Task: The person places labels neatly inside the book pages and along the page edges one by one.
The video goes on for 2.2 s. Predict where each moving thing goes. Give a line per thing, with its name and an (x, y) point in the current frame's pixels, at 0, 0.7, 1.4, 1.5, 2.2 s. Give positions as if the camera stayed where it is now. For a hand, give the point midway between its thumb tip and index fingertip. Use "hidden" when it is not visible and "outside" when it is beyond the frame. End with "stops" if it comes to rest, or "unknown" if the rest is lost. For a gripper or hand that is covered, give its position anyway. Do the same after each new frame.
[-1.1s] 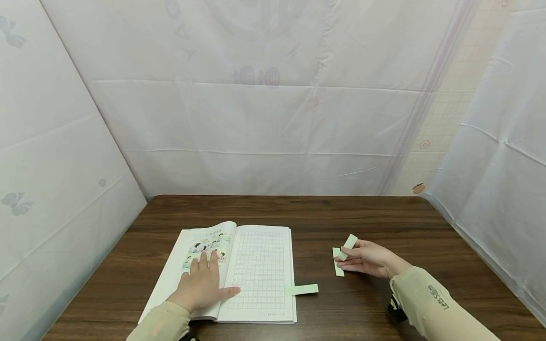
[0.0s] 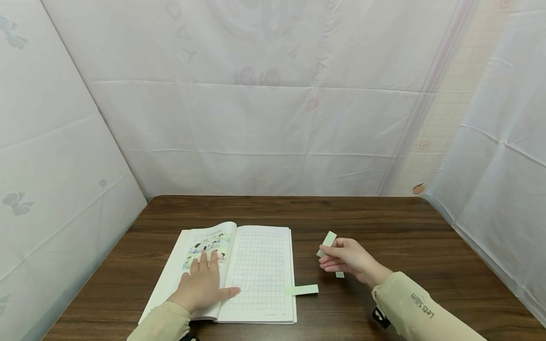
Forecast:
light green sticky label: (327, 243) (313, 249) (311, 254) (311, 255) (319, 262)
right hand: (317, 252) (308, 250) (310, 246) (310, 247) (304, 258)

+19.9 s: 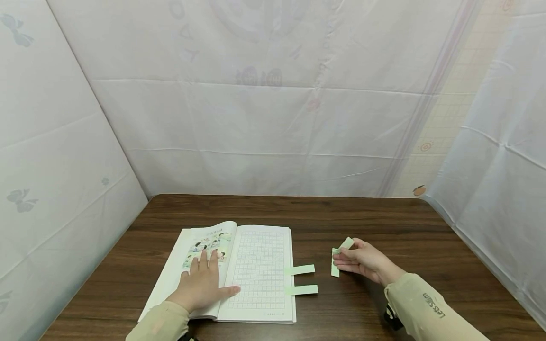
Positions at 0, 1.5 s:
light green sticky label: (346, 244) (328, 243)
right hand: (342, 245) (320, 238)

